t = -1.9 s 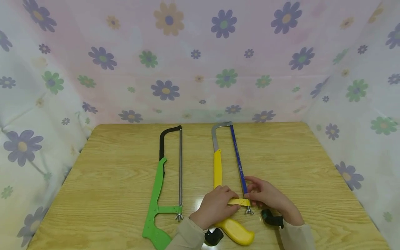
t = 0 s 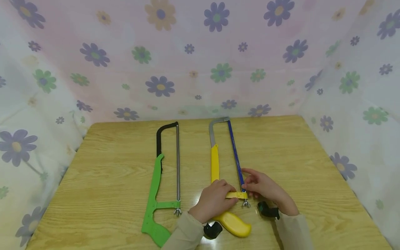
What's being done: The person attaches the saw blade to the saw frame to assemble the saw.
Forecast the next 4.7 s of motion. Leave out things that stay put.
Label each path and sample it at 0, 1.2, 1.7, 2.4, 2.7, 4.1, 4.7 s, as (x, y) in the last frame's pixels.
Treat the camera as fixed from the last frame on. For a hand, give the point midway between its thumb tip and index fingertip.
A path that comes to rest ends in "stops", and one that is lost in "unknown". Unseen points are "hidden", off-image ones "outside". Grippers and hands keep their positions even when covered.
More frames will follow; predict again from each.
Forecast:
right hand: (245, 178) (249, 180) (254, 195) (252, 205) stops

